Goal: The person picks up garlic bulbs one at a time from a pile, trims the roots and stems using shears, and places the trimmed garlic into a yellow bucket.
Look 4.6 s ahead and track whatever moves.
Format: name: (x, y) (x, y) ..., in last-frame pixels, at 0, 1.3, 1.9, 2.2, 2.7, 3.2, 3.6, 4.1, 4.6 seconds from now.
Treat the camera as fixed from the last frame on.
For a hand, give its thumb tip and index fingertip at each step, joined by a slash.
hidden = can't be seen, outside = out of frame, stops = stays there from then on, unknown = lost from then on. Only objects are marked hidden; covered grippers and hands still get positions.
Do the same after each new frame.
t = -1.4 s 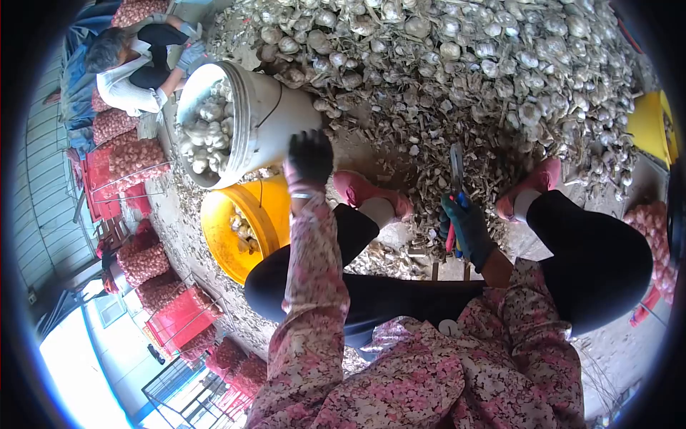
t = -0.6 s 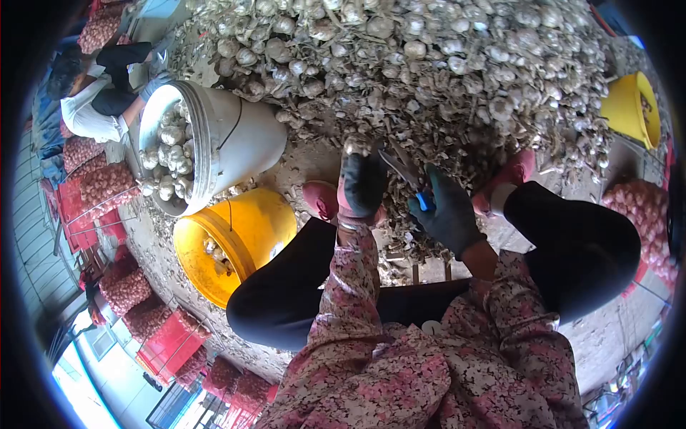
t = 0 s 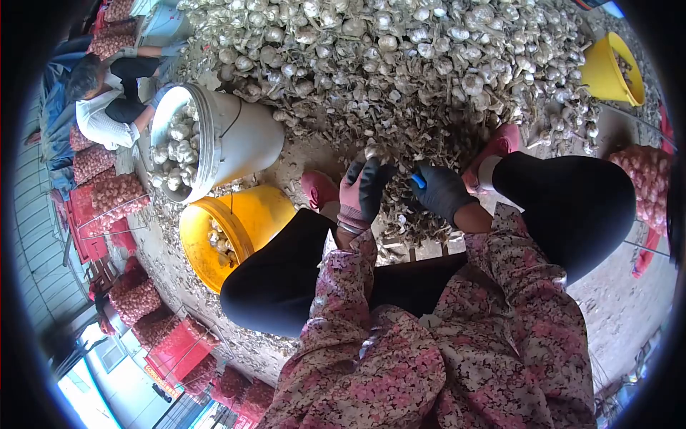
shears with red and blue handles: (411, 175) (413, 161) (410, 197) (402, 192) (402, 161) (402, 164) (412, 164) (412, 161) (422, 163)
garlic bulb: (374, 153) (372, 136) (372, 192) (366, 179) hidden hidden hidden hidden hidden
left hand: (365, 167)/(376, 157) (375, 146)/(369, 127) (378, 185)/(372, 169) (357, 160)/(368, 165) (353, 127)/(364, 130) (185, 125)/(170, 120) (307, 127)/(292, 129) (350, 99)/(334, 92) (392, 113)/(378, 92)
right hand: (412, 187)/(419, 174) (415, 177)/(428, 144) (408, 213)/(420, 182) (401, 208)/(410, 192) (396, 169)/(402, 167) (391, 168)/(392, 173) (401, 167)/(404, 171) (400, 164)/(404, 170) (406, 170)/(411, 171)

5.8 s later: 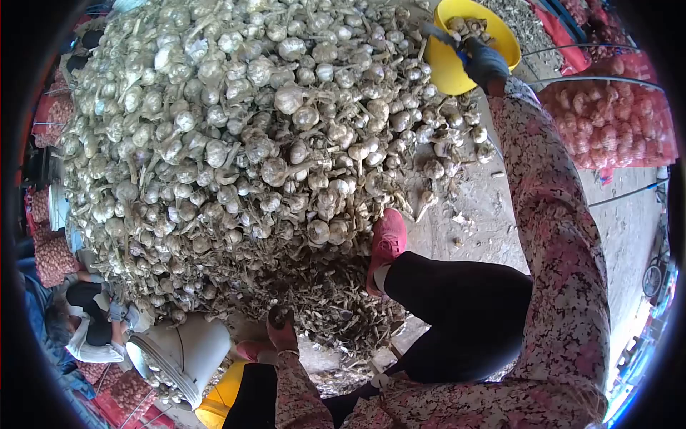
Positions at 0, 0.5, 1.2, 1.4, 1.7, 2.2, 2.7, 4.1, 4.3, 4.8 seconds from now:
shears with red and blue handles: (454, 47) (467, 97) (488, 152) (489, 187) (466, 155) (626, 263) (354, 325) (314, 361) (308, 361) (323, 370)
yellow bucket: (469, 46) (476, 61) (487, 106) (494, 131) (482, 125) (481, 133) stops
garlic bulb: (279, 316) (275, 316) (257, 334) (263, 328) (306, 249) hidden hidden hidden hidden hidden
garlic bulb: hidden hidden hidden hidden hidden hidden hidden (269, 361) (279, 359) (288, 371)
left hand: (286, 315)/(274, 307) (286, 313)/(269, 303) (267, 331)/(258, 318) (272, 323)/(263, 314) (323, 248)/(310, 233) (408, 207)/(394, 189) (237, 207)/(212, 190) (276, 366)/(282, 361) (277, 364)/(290, 356) (285, 374)/(299, 369)
right hand: (466, 59)/(468, 47) (482, 101)/(478, 89) (504, 159)/(501, 145) (495, 191)/(496, 179) (482, 168)/(484, 153) (619, 276)/(599, 242) (350, 346)/(350, 340) (317, 377)/(315, 358) (312, 377)/(307, 356) (325, 383)/(316, 360)

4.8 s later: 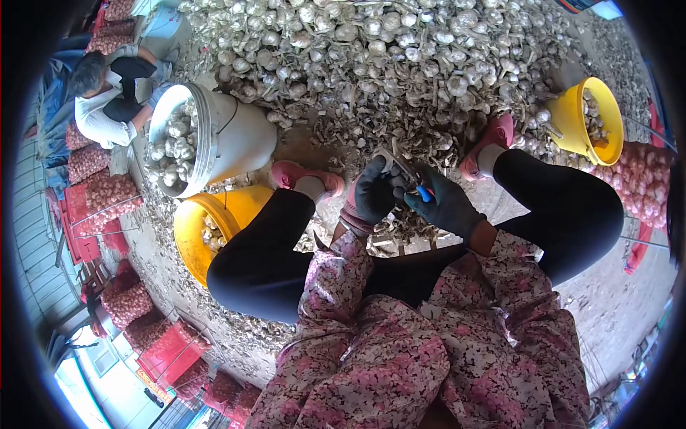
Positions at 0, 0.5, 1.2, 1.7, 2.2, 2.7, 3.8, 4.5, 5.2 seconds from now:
shears with red and blue handles: (416, 182) (436, 159) (413, 184) (415, 191) (445, 165) (454, 143) (421, 174) (405, 165) (410, 189)
garlic bulb: (383, 160) (369, 162) (383, 167) (381, 178) (359, 156) hidden hidden hidden hidden
garlic bulb: hidden hidden hidden hidden hidden hidden (351, 134) (360, 143) (370, 175)
left hand: (378, 160)/(396, 164) (364, 157)/(372, 159) (393, 178)/(375, 159) (394, 185)/(380, 175) (360, 164)/(357, 149) (274, 151)/(286, 143) (365, 147)/(351, 131) (368, 153)/(356, 133) (385, 187)/(368, 169)
right hand: (408, 199)/(413, 170) (423, 178)/(431, 171) (417, 203)/(431, 161) (424, 207)/(426, 184) (446, 178)/(456, 173) (471, 150)/(473, 143) (415, 194)/(419, 186) (412, 180)/(424, 143) (418, 200)/(421, 183)

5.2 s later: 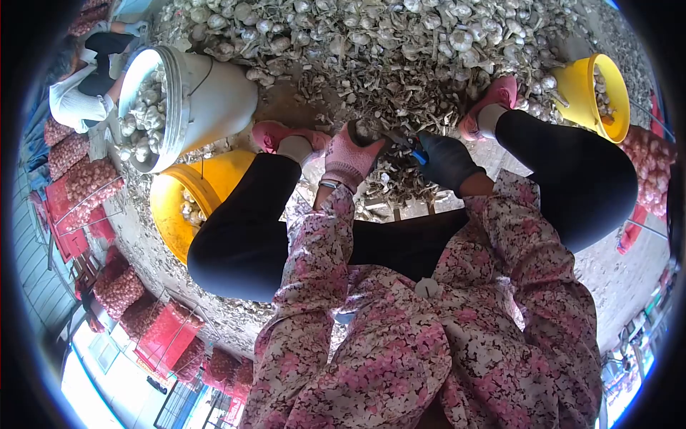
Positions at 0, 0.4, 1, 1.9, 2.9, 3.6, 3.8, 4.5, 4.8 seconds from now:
shears with red and blue handles: (409, 147) (414, 130) (420, 122) (405, 115) (382, 98) (400, 137) (414, 122) (419, 125) (407, 115)
garlic bulb: (366, 131) (325, 108) (341, 111) hidden hidden hidden hidden hidden hidden
garlic bulb: hidden hidden hidden hidden (335, 80) (364, 125) (367, 108) (282, 99) hidden
left hand: (383, 143)/(362, 124) (337, 125)/(337, 102) (344, 124)/(347, 107) (159, 91)/(125, 92) (343, 89)/(334, 73) (379, 139)/(360, 114) (379, 123)/(366, 99) (257, 110)/(270, 90) (273, 80)/(272, 61)
right hand: (420, 160)/(422, 141) (403, 151)/(410, 140) (404, 134)/(406, 146) (393, 129)/(395, 136) (389, 114)/(404, 78) (411, 149)/(418, 128) (410, 140)/(420, 133) (405, 134)/(406, 145) (393, 122)/(396, 132)

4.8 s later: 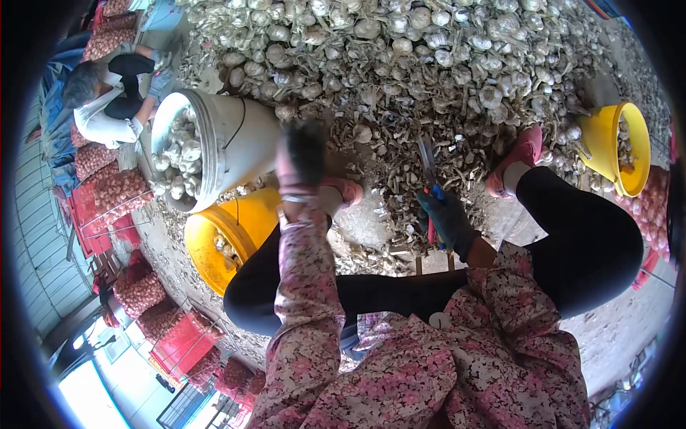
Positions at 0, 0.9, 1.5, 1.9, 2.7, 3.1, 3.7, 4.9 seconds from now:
shears with red and blue handles: (433, 187) (422, 196) (440, 201) (427, 215) (442, 176) (438, 165) (432, 194) (417, 201)
garlic bulb: (362, 134) (383, 173) (423, 207) (371, 184) hidden hidden hidden hidden
garlic bulb: hidden hidden hidden hidden hidden (364, 111) (387, 162) (376, 178)
left hand: (307, 144)/(305, 125) (393, 185)/(380, 160) (423, 223)/(414, 189) (362, 194)/(374, 182) (359, 104)/(355, 101) (374, 106)/(368, 107) (373, 158)/(391, 161) (392, 192)/(371, 163)
right hand: (420, 194)/(422, 203) (431, 215)/(445, 184) (439, 211)/(444, 196) (416, 229)/(426, 208) (428, 186)/(429, 190) (428, 181)/(440, 168) (424, 212)/(432, 199) (423, 221)/(438, 181)

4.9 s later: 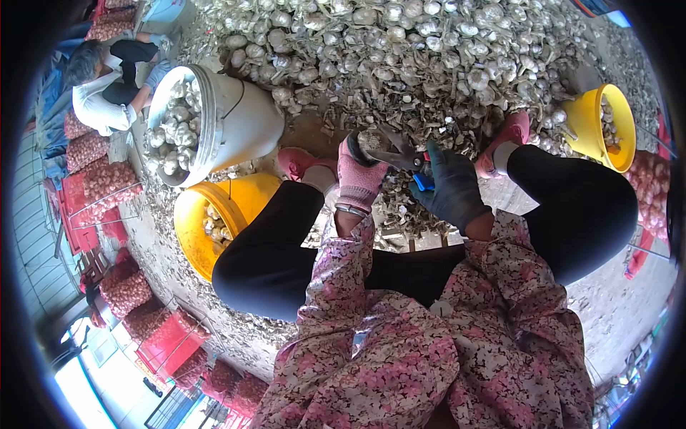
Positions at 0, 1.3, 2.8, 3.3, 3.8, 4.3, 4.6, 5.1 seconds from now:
shears with red and blue handles: (413, 163) (424, 154) (421, 173) (424, 165) (424, 168) (425, 141) (424, 141) (409, 146)
garlic bulb: hidden hidden (387, 156) (346, 138) (381, 147) (381, 154) (188, 125) hidden
left hand: (389, 156)/(367, 128) (302, 78)/(295, 76) (404, 169)/(381, 145) (340, 139)/(354, 133) (376, 150)/(395, 141) (376, 165)/(372, 145) (196, 140)/(205, 113) (294, 93)/(265, 97)
right hand: (419, 184)/(433, 143) (413, 163)/(417, 168) (429, 191)/(435, 172) (418, 182)/(428, 169) (414, 179)/(418, 188) (408, 157)/(408, 152) (408, 153)/(411, 158) (397, 156)/(400, 159)

